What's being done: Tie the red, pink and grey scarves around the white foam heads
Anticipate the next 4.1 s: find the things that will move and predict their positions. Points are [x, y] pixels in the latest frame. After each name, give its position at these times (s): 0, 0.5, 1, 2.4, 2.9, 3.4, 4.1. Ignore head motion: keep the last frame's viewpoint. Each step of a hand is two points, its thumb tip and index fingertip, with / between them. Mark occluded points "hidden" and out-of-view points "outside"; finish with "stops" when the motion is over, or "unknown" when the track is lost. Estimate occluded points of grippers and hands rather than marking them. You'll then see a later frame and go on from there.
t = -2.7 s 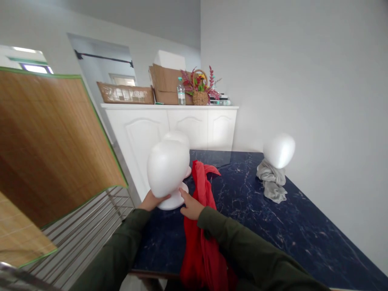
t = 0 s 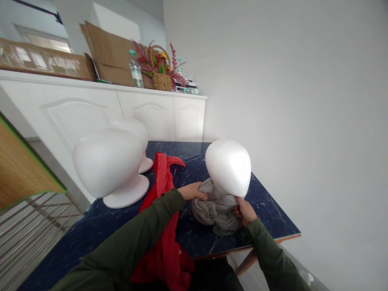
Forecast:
white foam head: [228, 170] [228, 172] [228, 172] [42, 229] [39, 235] [26, 237] [26, 237]
grey scarf: [216, 210] [257, 162] [172, 192] [160, 208] stops
right hand: [235, 196]/[235, 205] [275, 146]/[265, 152] [208, 225]/[216, 207] [146, 284]/[128, 236] [143, 276]/[127, 251] [176, 263]/[166, 244] [207, 222]/[205, 211]

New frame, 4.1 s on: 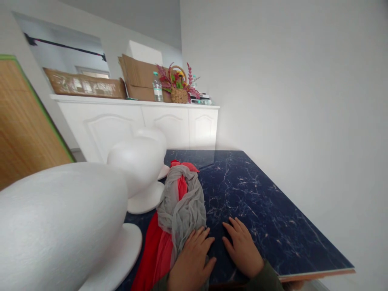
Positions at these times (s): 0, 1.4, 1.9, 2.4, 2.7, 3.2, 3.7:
white foam head: [61, 228] [61, 228] [40, 250] [240, 170] stops
grey scarf: [184, 206] [184, 206] [184, 206] [184, 206] [184, 206] [184, 206] [180, 223]
right hand: [226, 237]/[223, 224] [176, 262]/[175, 232] outside/[113, 243] unknown

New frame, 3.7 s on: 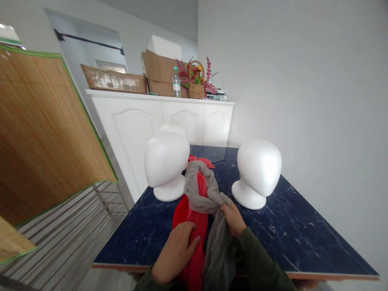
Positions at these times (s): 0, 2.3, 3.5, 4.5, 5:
white foam head: [258, 171] [258, 171] [258, 171] [270, 168] [284, 149]
grey scarf: [214, 212] [245, 188] [274, 208] [265, 206] [275, 177]
left hand: [197, 237]/[198, 229] [246, 193]/[251, 205] [268, 205]/[270, 203] [254, 204]/[253, 187] [273, 176]/[271, 165]
right hand: [221, 206]/[217, 201] [275, 197]/[277, 196] [269, 212]/[261, 209] [271, 203]/[265, 191] [282, 174]/[277, 169]

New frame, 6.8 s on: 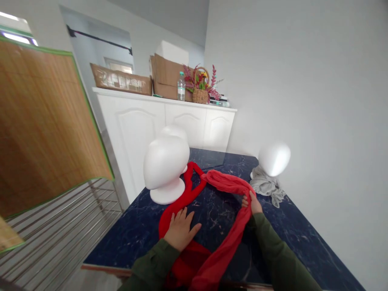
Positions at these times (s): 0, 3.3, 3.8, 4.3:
pink scarf: [242, 206] [268, 269] [232, 237] [236, 129]
left hand: [199, 225]/[193, 213] [235, 244]/[231, 240] [179, 273]/[192, 258] [215, 127]/[213, 126]

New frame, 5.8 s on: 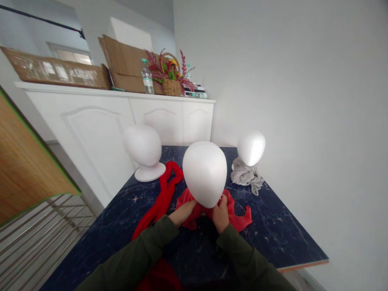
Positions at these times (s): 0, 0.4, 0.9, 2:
white foam head: [204, 174] [204, 174] [204, 174] [186, 172]
pink scarf: [206, 212] [202, 212] [199, 209] [185, 206]
right hand: [214, 200]/[218, 196] [202, 218]/[201, 206] [206, 212]/[203, 208] [201, 205]/[196, 196]

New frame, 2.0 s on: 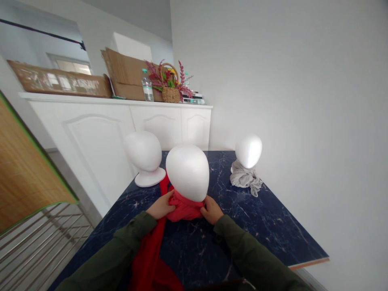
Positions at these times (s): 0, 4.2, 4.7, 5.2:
white foam head: [187, 174] [276, 192] stops
pink scarf: [186, 209] [259, 204] stops
red scarf: [152, 247] outside [209, 186] [222, 221]
left hand: [174, 206]/[178, 190] outside unknown
right hand: [202, 207]/[197, 198] outside [254, 190]/[246, 183] unknown

